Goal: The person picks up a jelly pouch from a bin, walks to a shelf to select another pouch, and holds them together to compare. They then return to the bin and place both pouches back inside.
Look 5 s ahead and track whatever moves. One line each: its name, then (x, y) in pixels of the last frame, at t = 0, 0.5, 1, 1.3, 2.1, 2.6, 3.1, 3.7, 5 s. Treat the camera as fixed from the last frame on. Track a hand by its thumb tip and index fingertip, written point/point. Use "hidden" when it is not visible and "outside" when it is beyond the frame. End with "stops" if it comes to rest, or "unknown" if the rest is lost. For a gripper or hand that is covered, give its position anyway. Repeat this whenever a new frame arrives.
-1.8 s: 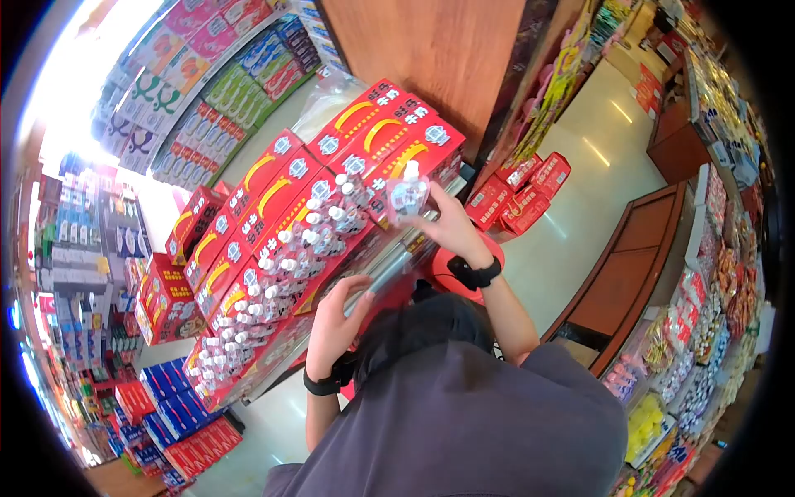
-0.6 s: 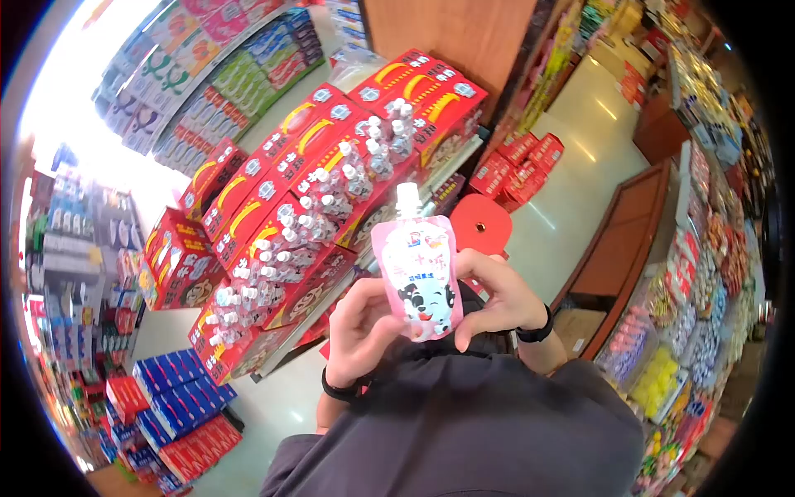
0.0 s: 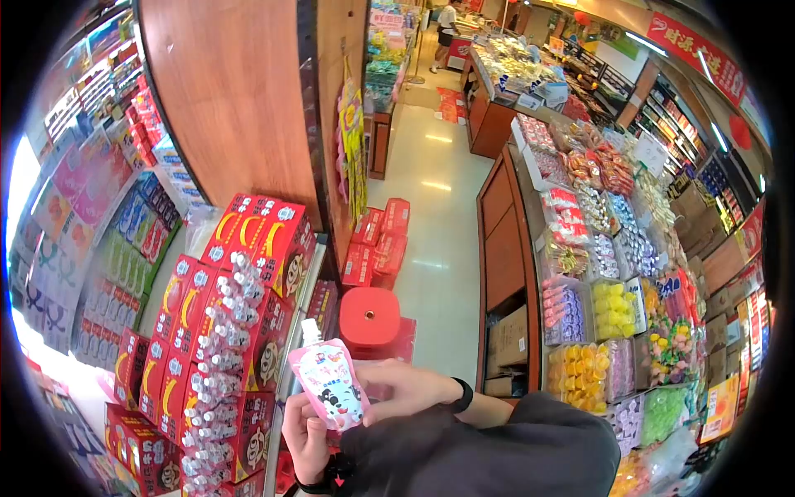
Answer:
pink jelly pouch with white cap: (329, 383) (496, 306) (586, 278) (601, 276) (582, 199) (578, 180) (585, 166) (613, 185) (601, 228)
left hand: (313, 417)/(317, 398) (499, 351)/(477, 322) (590, 301)/(569, 287) (600, 292)/(585, 281) (574, 198)/(568, 201) (566, 176)/(563, 182) (578, 161)/(572, 167) (606, 179)/(605, 181) (595, 222)/(592, 224)
right hand: (360, 424)/(356, 396) (522, 349)/(520, 336) (600, 310)/(594, 307) (614, 303)/(608, 300) (584, 210)/(584, 212) (580, 182)/(581, 186) (587, 170)/(589, 174) (615, 185)/(616, 190) (602, 226)/(597, 231)

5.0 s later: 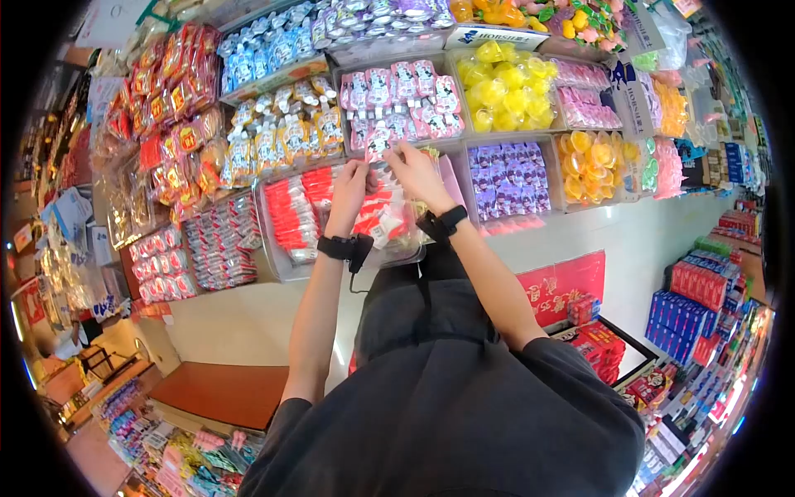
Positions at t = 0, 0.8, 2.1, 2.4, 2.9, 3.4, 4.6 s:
pink jelly pouch with white cap: (379, 147) (375, 127) (370, 129) (370, 130) (367, 127) (366, 124) (385, 125)
left hand: (364, 161)/(370, 170) (361, 140)/(361, 152) (381, 148)/(369, 144) (373, 150)/(359, 149) (377, 144)/(363, 144) (375, 148)/(367, 145) (375, 234)/(377, 253)
right hand: (384, 152)/(393, 159) (375, 139)/(389, 133) (373, 124)/(369, 116) (374, 130)/(362, 120) (374, 130)/(365, 120) (376, 133)/(373, 125) (416, 178)/(411, 162)

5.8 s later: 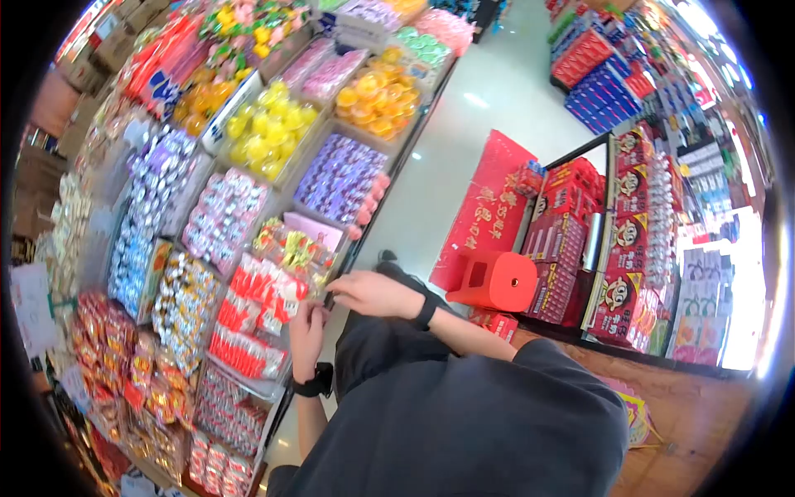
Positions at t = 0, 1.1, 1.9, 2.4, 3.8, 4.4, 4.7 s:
left hand: (317, 308)/(320, 307) (471, 235)/(465, 236) (557, 224)/(551, 222) (569, 164)/(564, 164) (613, 166)/(609, 166) (649, 221)/(648, 221) (657, 237)/(656, 240)
right hand: (341, 300)/(332, 289) (488, 240)/(481, 232) (561, 245)/(558, 240) (572, 171)/(570, 168) (611, 169)/(609, 168) (651, 255)/(653, 263) (659, 264)/(660, 276)

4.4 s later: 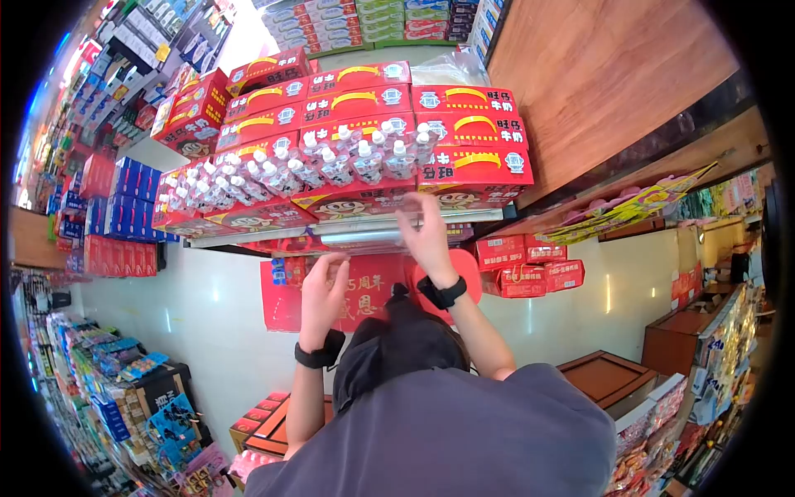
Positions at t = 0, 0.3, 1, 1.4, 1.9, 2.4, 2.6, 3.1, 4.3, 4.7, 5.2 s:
pair of pink jelly pouches: (399, 160) (399, 160) (403, 166) (421, 162) (428, 159) (425, 162) (427, 160) (439, 181) (451, 346) (316, 442) (243, 473)
left hand: (346, 265)/(343, 259) (368, 233)/(367, 220) (360, 213)/(361, 206) (381, 206)/(382, 188) (410, 197)/(396, 164) (422, 192)/(404, 160) (424, 191)/(407, 160) (427, 206)/(418, 173) (421, 401)/(415, 321) (294, 485)/(287, 410) (226, 493)/(200, 428)
right hand: (399, 215)/(409, 198) (405, 181)/(425, 163) (389, 175)/(410, 166) (410, 174)/(428, 163) (413, 170)/(442, 152) (413, 174)/(438, 155) (414, 174)/(436, 157) (433, 196)/(450, 174) (446, 417)/(500, 306) (322, 495)/(357, 427) outside/(238, 490)

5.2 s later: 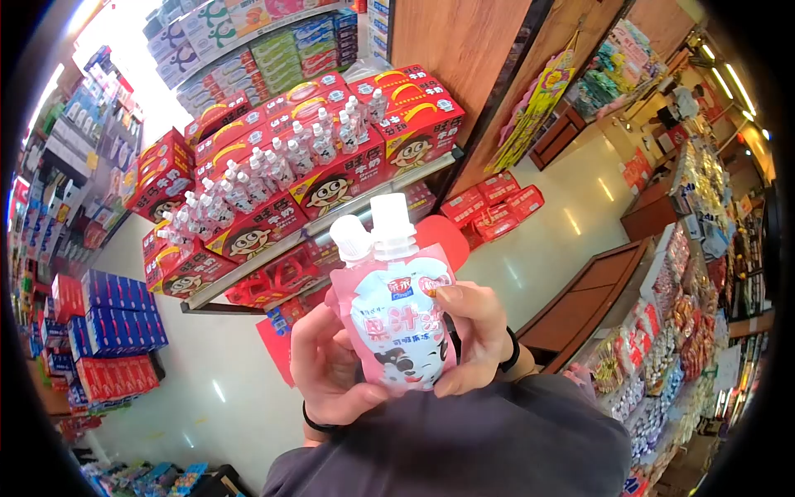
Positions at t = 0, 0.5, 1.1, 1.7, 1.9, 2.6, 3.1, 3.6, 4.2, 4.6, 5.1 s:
pair of pink jelly pouches: (397, 317) (358, 320) (525, 318) (648, 329) (660, 328) (683, 334) (702, 278) (703, 242) (708, 249) (717, 280) (715, 329)
left hand: (384, 406)/(320, 295) (332, 397)/(299, 289) (495, 388)/(478, 275) (639, 359)/(631, 291) (652, 348)/(642, 294) (681, 343)/(667, 308) (696, 276)/(694, 252) (702, 229)/(695, 219) (698, 236)/(699, 228) (710, 268)/(712, 262) (716, 313)/(714, 309)
right hand: (425, 397)/(418, 288) (383, 401)/(379, 284) (523, 394)/(565, 289) (632, 380)/(674, 318) (652, 371)/(684, 320) (677, 358)/(701, 337) (697, 298)/(712, 286) (700, 254)/(708, 253) (712, 256)/(719, 255) (722, 288)/(727, 281) (716, 334)/(721, 332)

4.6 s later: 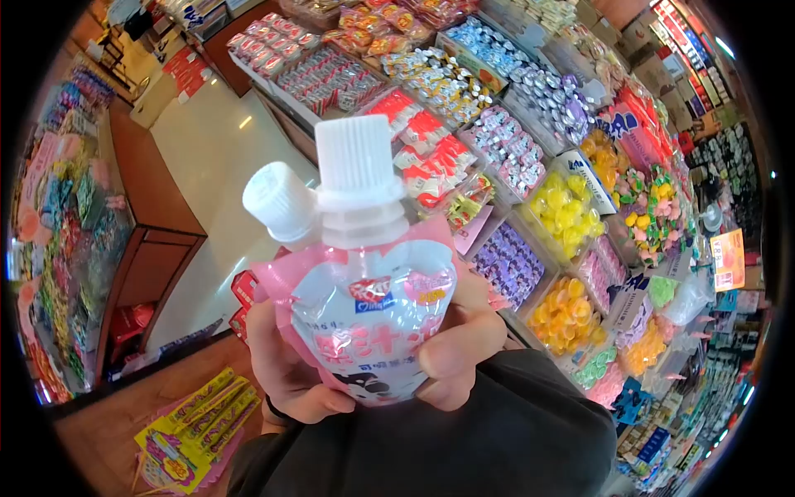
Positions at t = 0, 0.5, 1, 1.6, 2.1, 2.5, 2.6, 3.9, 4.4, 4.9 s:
pair of pink jelly pouches: (366, 317) (529, 167) (550, 144) (506, 140) (500, 146) stops
left hand: (344, 427)/(279, 291) (504, 251)/(447, 133) (532, 150)/(508, 125) (494, 134)/(487, 145) (493, 138)/(484, 141) (492, 140)/(488, 142) (492, 141)/(488, 142) (497, 151)/(500, 139) (491, 150)/(497, 150) (491, 150)/(493, 144)
right hand: (432, 385)/(397, 345) (566, 227)/(566, 170) (550, 170)/(570, 143) (501, 141)/(510, 145) (495, 145)/(503, 151) (497, 142)/(506, 152) (497, 143)/(506, 153) (502, 158)/(510, 168) (507, 166)/(513, 167) (498, 159)/(503, 152)

